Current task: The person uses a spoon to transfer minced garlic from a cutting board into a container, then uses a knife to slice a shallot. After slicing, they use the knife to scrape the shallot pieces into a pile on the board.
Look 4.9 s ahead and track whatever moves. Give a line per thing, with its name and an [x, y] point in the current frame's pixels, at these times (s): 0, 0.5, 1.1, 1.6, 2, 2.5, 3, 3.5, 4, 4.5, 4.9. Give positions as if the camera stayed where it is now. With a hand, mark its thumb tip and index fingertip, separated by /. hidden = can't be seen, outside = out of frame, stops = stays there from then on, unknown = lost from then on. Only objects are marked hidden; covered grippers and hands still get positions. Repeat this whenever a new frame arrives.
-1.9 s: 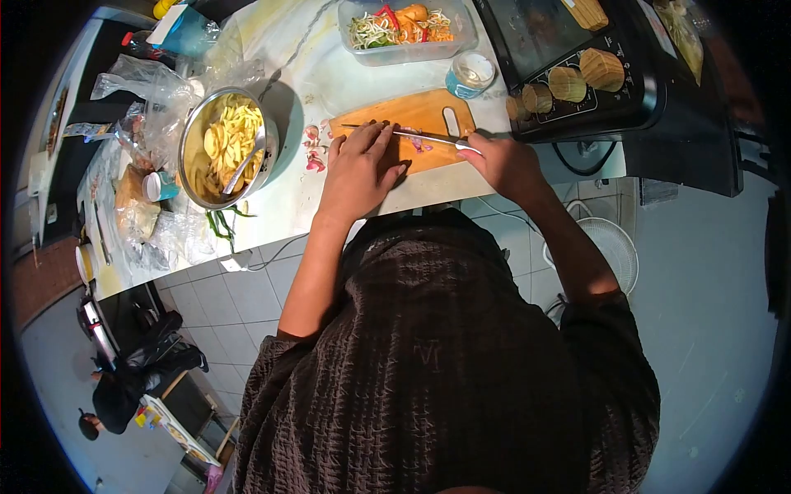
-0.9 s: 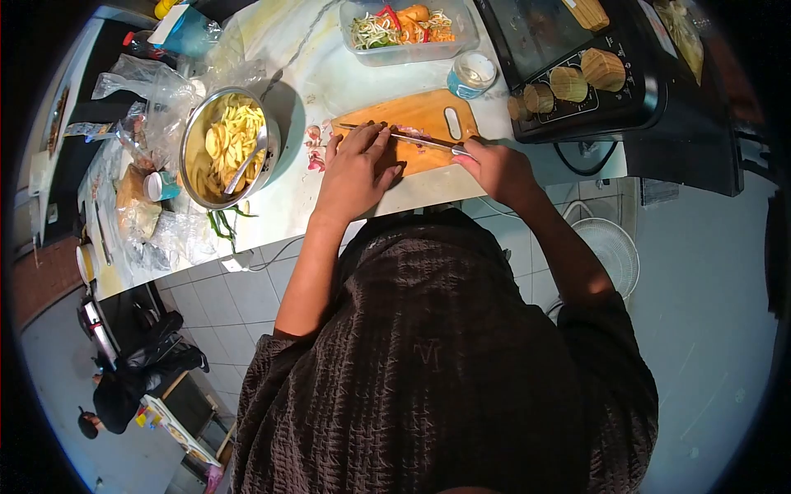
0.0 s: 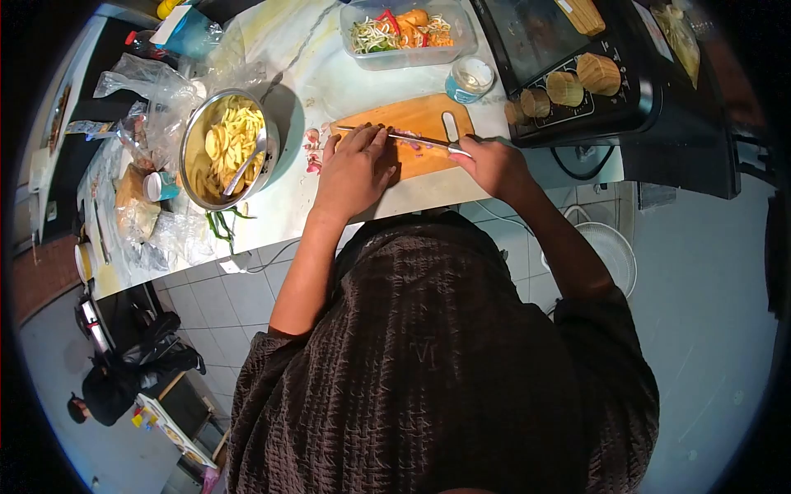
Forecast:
kitchen knife: [420, 141] [414, 136] [413, 138] [416, 142] [417, 131] [410, 145] [413, 142] [397, 146] [394, 146] [392, 146] [402, 147]
left hand: [388, 166]/[383, 129] [382, 162]/[374, 127] [384, 161]/[377, 125] [385, 159]/[380, 122] [378, 155]/[369, 138] [375, 149]/[366, 146] [376, 148]/[368, 153] [380, 148]/[372, 152] stops
right hand: [453, 154]/[467, 150] [447, 148]/[465, 142] [447, 149]/[463, 147] [448, 157]/[463, 160] [457, 159]/[470, 167] [445, 171]/[455, 178] [442, 171]/[454, 173] [423, 179]/[435, 180] [415, 183]/[428, 188] [409, 183]/[425, 190] [420, 185]/[435, 192]

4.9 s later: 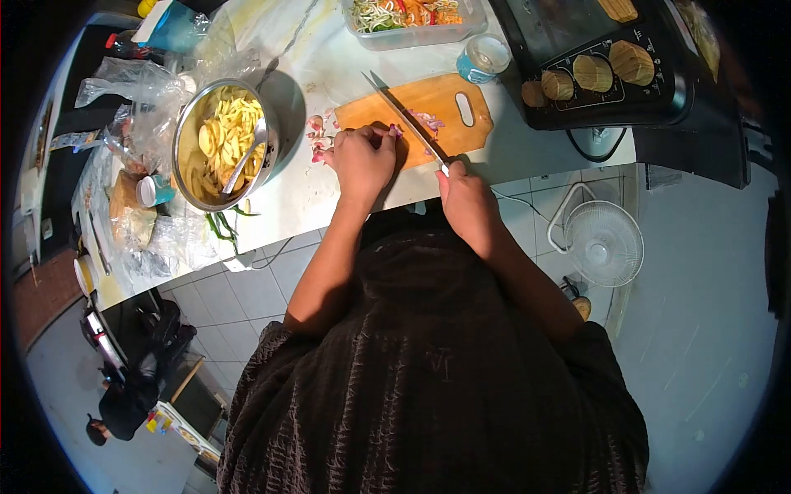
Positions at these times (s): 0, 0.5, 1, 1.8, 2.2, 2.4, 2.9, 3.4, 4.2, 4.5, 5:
kitchen knife: [414, 131] [402, 133] [397, 126] [407, 129] [398, 129] [399, 129] [395, 126] [390, 122] [398, 126] [394, 128] [388, 123]
right hand: [436, 172]/[451, 178] [426, 170]/[442, 176] [420, 168]/[437, 172] [429, 168]/[446, 172] [422, 168]/[437, 173] [421, 169]/[437, 174] [418, 168]/[435, 172] [413, 160]/[430, 161] [423, 167]/[440, 170] [418, 168]/[435, 171] [415, 165]/[431, 165]

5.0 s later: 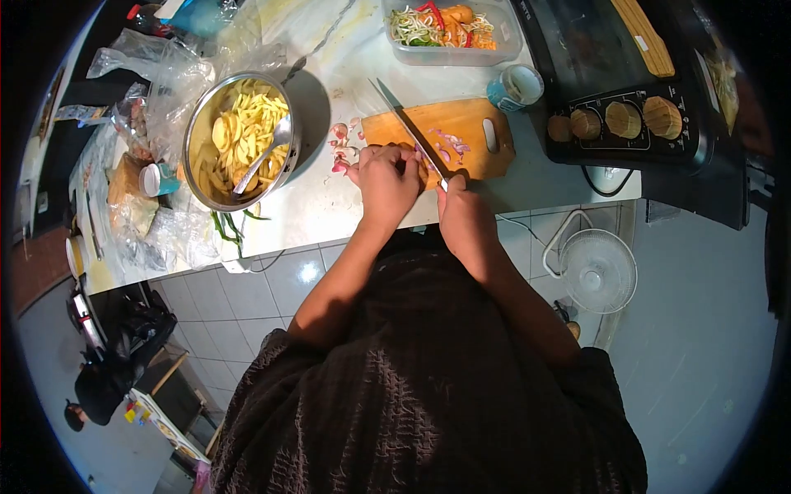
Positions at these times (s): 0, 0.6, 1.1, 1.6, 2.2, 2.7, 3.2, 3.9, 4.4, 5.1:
kitchen knife: [415, 141] [416, 142] [434, 147] [425, 147] [419, 141] [435, 158] [430, 152] [427, 153] [437, 152] [437, 158]
left hand: [413, 155]/[410, 158] [412, 154]/[410, 158] [418, 151]/[411, 157] [417, 151]/[411, 155] [416, 149]/[409, 153] [416, 149]/[409, 154] [415, 149]/[409, 154] [414, 152]/[408, 154] [401, 156]/[396, 158] [395, 150]/[411, 116]
right hand: [438, 187]/[454, 189] [439, 185]/[454, 187] [455, 191]/[469, 195] [448, 190]/[462, 195] [442, 186]/[457, 188] [458, 202]/[473, 204] [450, 194]/[465, 198] [451, 193]/[467, 196] [461, 192]/[477, 195] [460, 185]/[476, 194]

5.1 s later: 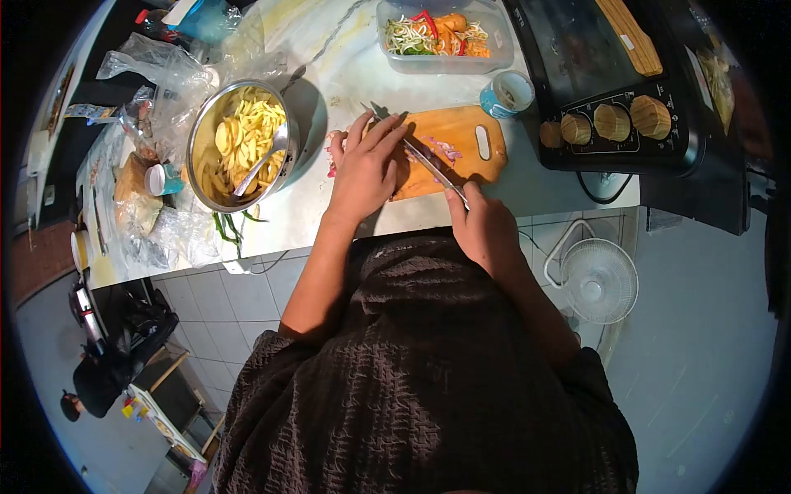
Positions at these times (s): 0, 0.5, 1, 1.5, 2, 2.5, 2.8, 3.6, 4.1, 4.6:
kitchen knife: [428, 164] [433, 158] [444, 153] [445, 152] [447, 151] [446, 150] stops
left hand: [387, 156]/[402, 124] [391, 157]/[401, 125] [393, 168]/[400, 130] [395, 175]/[401, 131] [395, 175]/[400, 130] [392, 175]/[401, 129] stops
right hand: [450, 191]/[466, 200] [455, 179]/[474, 183] [465, 167]/[485, 166] [469, 169]/[488, 165] [486, 170]/[488, 159] [486, 171]/[484, 155] [485, 166]/[484, 150] [479, 156]/[473, 139] [479, 162]/[476, 145] [479, 167]/[476, 149]

